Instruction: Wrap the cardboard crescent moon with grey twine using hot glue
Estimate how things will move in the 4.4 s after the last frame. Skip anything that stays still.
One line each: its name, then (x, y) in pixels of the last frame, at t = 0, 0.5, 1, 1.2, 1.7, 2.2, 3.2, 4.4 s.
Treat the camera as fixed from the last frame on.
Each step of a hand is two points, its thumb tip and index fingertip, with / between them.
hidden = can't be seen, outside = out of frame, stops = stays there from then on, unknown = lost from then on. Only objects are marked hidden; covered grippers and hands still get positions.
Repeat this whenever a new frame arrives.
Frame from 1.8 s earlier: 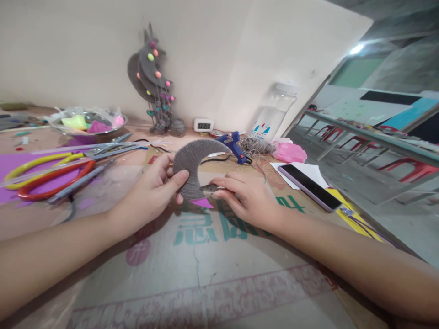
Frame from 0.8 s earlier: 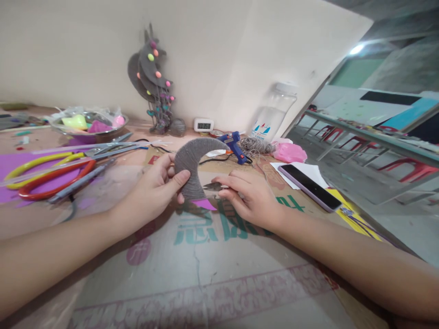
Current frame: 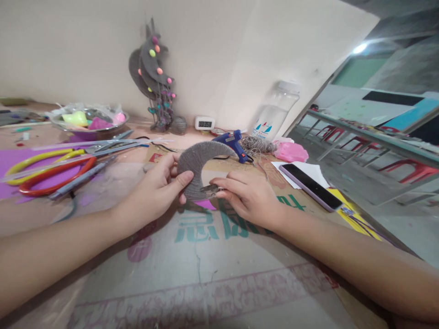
small metal thread snips: (213, 188) (214, 188) (223, 183) (219, 184) (216, 188) stops
right hand: (219, 194)/(213, 184) (220, 193)/(214, 185) (228, 187)/(217, 180) (224, 190)/(215, 180) (223, 192)/(214, 184) (222, 192)/(215, 183) stops

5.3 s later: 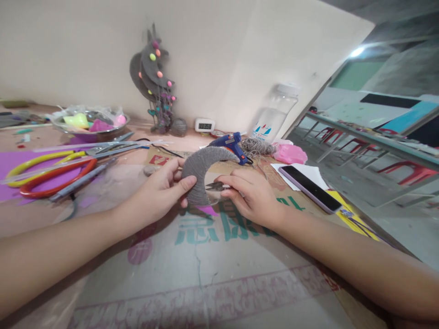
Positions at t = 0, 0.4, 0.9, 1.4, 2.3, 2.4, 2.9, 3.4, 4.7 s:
left hand: (201, 178)/(197, 175) (201, 177)/(197, 175) (202, 180)/(198, 177) (201, 179)/(198, 178) (199, 178)/(197, 156) (198, 179)/(198, 162) (200, 189)/(195, 180) (200, 191)/(195, 182) (200, 190)/(196, 184)

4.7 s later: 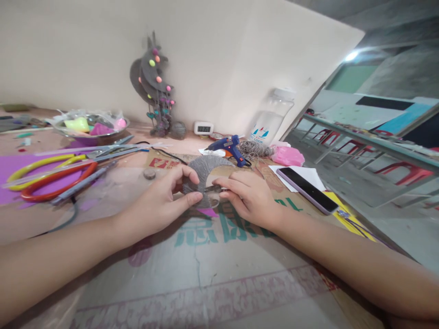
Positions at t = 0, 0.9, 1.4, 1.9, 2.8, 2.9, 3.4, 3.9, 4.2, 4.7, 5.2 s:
grey twine-wrapped crescent moon with purple tip: (199, 175) (200, 175) (197, 170) (202, 175) (201, 173) (200, 170) (195, 164) (199, 172) (197, 174) (197, 175) (202, 177)
small metal thread snips: (216, 188) (217, 188) (218, 187) (222, 192) (225, 192) (225, 192) (235, 195) (220, 207) (232, 194) (231, 193) (227, 198)
left hand: (199, 193)/(195, 186) (198, 193)/(196, 187) (194, 186)/(195, 180) (197, 195)/(197, 187) (197, 191)/(198, 184) (198, 190)/(201, 186) (190, 180)/(198, 179) (196, 184)/(199, 175) (199, 182)/(203, 175) (201, 195)/(204, 178) (206, 194)/(201, 159)
right hand: (223, 194)/(215, 183) (222, 192)/(215, 185) (220, 196)/(215, 183) (221, 204)/(221, 191) (224, 195)/(213, 193) (226, 195)/(214, 189) (225, 190)/(232, 200) (219, 202)/(210, 200) (219, 194)/(214, 196) (217, 191)/(209, 189) (215, 201)/(213, 202)

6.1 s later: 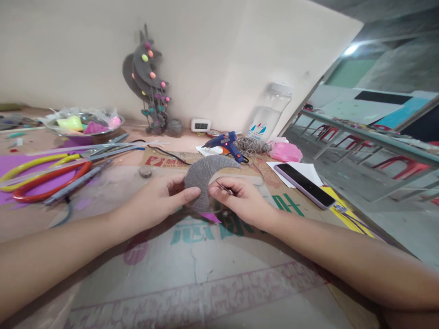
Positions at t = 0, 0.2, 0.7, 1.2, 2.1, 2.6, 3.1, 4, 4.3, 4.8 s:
grey twine-wrapped crescent moon with purple tip: (198, 179) (198, 180) (199, 181) (192, 170) (191, 172) (189, 170) (189, 172) (189, 172) (191, 174) (197, 191)
small metal thread snips: (225, 190) (225, 192) (225, 195) (220, 176) (215, 183) (214, 182) (214, 182) (214, 183) (217, 180) (223, 183)
left hand: (202, 190)/(210, 188) (203, 190)/(207, 192) (203, 192)/(210, 189) (201, 180)/(208, 181) (199, 181)/(205, 176) (198, 182)/(203, 176) (198, 186)/(201, 182) (200, 188)/(203, 181) (201, 185)/(206, 178) (205, 201)/(209, 203)
right hand: (210, 189)/(216, 201) (207, 192)/(214, 200) (207, 196)/(212, 204) (221, 184)/(210, 173) (217, 189)/(213, 181) (218, 188)/(213, 180) (217, 187)/(213, 180) (218, 187)/(214, 181) (219, 187)/(215, 176) (203, 188)/(208, 199)

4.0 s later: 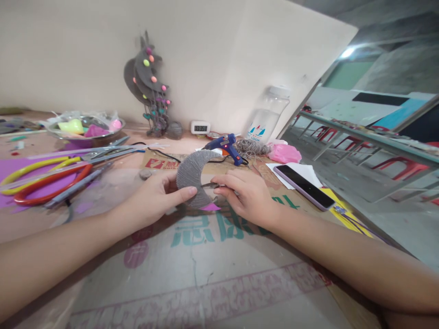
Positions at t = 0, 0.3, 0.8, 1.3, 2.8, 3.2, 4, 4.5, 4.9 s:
grey twine-wrapped crescent moon with purple tip: (189, 175) (191, 176) (197, 193) (197, 200) (199, 204) (195, 200) stops
small metal thread snips: (214, 186) (217, 182) (223, 185) (223, 189) (227, 187) (218, 186) (213, 190) stops
left hand: (200, 190)/(203, 184) (201, 188)/(206, 180) (205, 203)/(209, 205) (202, 194)/(202, 201) (204, 201)/(207, 201) (204, 197)/(210, 190) (204, 195)/(210, 184) stops
right hand: (218, 189)/(213, 183) (219, 189)/(215, 179) (203, 191)/(208, 201) (208, 191)/(221, 205) (208, 193)/(215, 200) (222, 194)/(213, 181) (217, 199)/(211, 185) (218, 194)/(214, 183) (216, 192)/(212, 185)

